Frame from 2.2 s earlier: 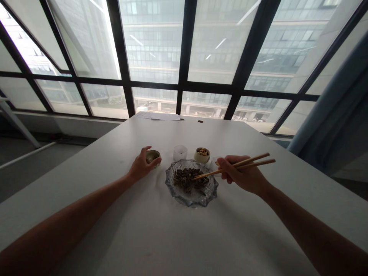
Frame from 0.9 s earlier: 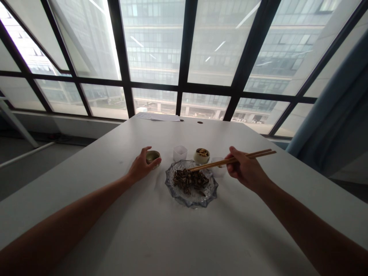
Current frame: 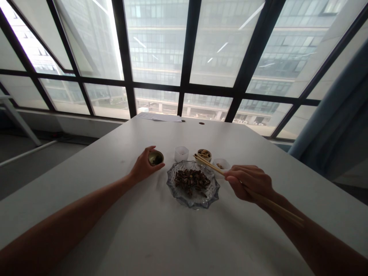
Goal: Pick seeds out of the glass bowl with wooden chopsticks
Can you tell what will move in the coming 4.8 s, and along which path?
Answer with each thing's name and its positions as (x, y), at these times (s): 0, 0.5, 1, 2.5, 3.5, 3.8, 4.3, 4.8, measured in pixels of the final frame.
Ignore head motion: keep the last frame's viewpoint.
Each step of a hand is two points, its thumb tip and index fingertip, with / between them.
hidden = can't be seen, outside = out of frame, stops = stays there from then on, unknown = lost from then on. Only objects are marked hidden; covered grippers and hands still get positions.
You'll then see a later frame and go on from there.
wooden chopsticks: (241, 185) (228, 164) (222, 151) (226, 168) (228, 219) (233, 219) (238, 190) (239, 197)
left hand: (163, 164)/(155, 148) (163, 164)/(156, 149) (163, 163)/(158, 150) (161, 158)/(155, 149) (164, 168)/(160, 150) (162, 164)/(155, 148) (165, 156)/(157, 143) (184, 156)/(181, 144)
right hand: (224, 178)/(224, 182) (220, 153)/(214, 163) (214, 140)/(210, 151) (225, 155)/(221, 169) (230, 235)/(212, 213) (229, 225)/(214, 211) (240, 178)/(227, 185) (234, 184)/(224, 195)

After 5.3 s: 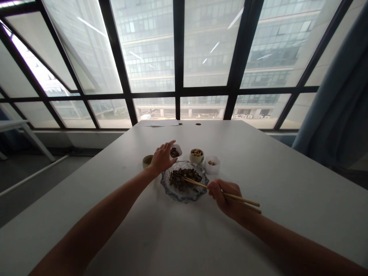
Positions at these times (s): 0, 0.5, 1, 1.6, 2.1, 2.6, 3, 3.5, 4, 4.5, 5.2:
wooden chopsticks: (221, 193) (225, 184) (208, 156) (219, 165) (211, 170) (216, 159) (224, 167) (225, 155) (221, 163) (217, 162) (220, 161)
left hand: (175, 158)/(176, 142) (175, 159)/(174, 142) (177, 159)/(175, 143) (182, 158)/(177, 146) (158, 159)/(155, 151) (158, 164)/(149, 154) stops
right hand: (210, 182)/(211, 196) (218, 174)/(213, 183) (200, 147)/(199, 157) (204, 157)/(209, 171) (198, 164)/(206, 177) (214, 145)/(214, 159) (210, 160)/(215, 170) (216, 148)/(218, 156) (207, 154)/(211, 168) stops

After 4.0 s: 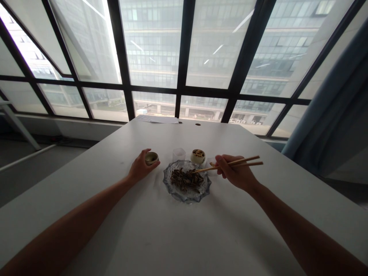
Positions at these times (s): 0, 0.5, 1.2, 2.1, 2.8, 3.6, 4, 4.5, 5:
wooden chopsticks: (228, 166) (224, 165) (228, 164) (224, 163) (232, 170) (207, 158) (226, 168) (219, 178) (219, 181)
left hand: (158, 161)/(150, 150) (158, 162)/(150, 151) (158, 162)/(151, 151) (158, 162)/(151, 151) (170, 157)/(166, 144) (181, 157)/(184, 141) (182, 156)/(178, 143) (158, 159)/(154, 149) (157, 163)/(150, 151)
right hand: (215, 157)/(216, 170) (213, 156)/(213, 168) (214, 157)/(216, 169) (217, 152)/(217, 166) (214, 163)/(218, 177) (198, 157)/(199, 161) (213, 160)/(217, 176) (206, 173)/(211, 185) (207, 175)/(210, 186)

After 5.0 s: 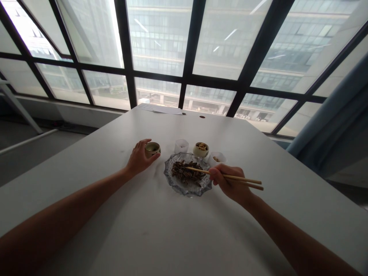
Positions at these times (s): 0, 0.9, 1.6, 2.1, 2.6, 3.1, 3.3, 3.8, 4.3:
wooden chopsticks: (224, 176) (226, 187) (185, 152) (222, 174) (216, 174) (233, 165) (214, 158) (241, 144) (238, 153)
left hand: (158, 154)/(151, 141) (159, 155)/(149, 141) (159, 156)/(152, 138) (160, 156)/(153, 141) (160, 156)/(152, 142) (160, 156)/(153, 142) (160, 155)/(152, 142) (159, 155)/(151, 142) (184, 148)/(179, 132)
right hand: (211, 170)/(212, 180) (213, 185)/(212, 182) (172, 148)/(176, 156) (209, 164)/(208, 178) (205, 167)/(206, 180) (225, 152)/(219, 161) (205, 153)/(204, 158) (234, 133)/(227, 141) (227, 141)/(221, 152)

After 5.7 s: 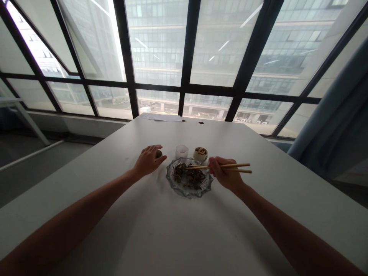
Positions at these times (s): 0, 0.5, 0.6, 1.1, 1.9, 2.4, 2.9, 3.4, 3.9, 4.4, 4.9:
wooden chopsticks: (219, 167) (211, 172) (211, 172) (212, 173) (212, 171) (230, 160) (259, 149) (262, 150) (262, 150) (221, 165) (227, 185)
left hand: (165, 156)/(163, 148) (160, 160)/(155, 149) (159, 160)/(155, 149) (159, 160)/(155, 150) (158, 160)/(155, 150) (161, 157)/(158, 147) (218, 171)/(215, 151) (216, 170)/(219, 150) (202, 159)/(203, 148) (158, 151)/(155, 146) (161, 156)/(155, 148)
right hand: (208, 159)/(210, 171) (202, 164)/(202, 174) (203, 165)/(201, 174) (204, 165)/(204, 177) (205, 161)/(203, 172) (222, 150)/(218, 161) (254, 135)/(251, 150) (256, 137)/(250, 152) (255, 135)/(245, 153) (209, 158)/(212, 169) (219, 177)/(215, 184)

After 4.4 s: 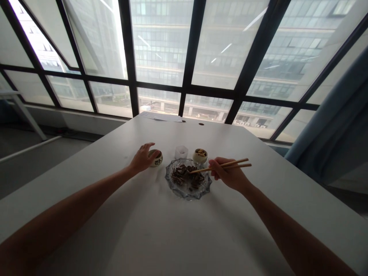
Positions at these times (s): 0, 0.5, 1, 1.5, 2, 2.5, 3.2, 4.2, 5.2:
wooden chopsticks: (221, 167) (226, 187) (221, 187) (227, 177) (228, 182) (228, 197) (228, 178) (227, 180) (231, 162)
left hand: (158, 151)/(155, 145) (161, 156)/(155, 148) (161, 157)/(154, 147) (162, 163)/(155, 150) (162, 165)/(156, 150) (163, 167)/(157, 150) (162, 162)/(155, 149) (185, 155)/(180, 142) (188, 158)/(187, 142)
right hand: (210, 159)/(212, 171) (218, 179)/(214, 186) (212, 179)/(209, 187) (230, 168)/(224, 176) (233, 172)/(222, 180) (224, 195)/(215, 190) (236, 168)/(224, 176) (228, 172)/(218, 177) (225, 150)/(217, 160)

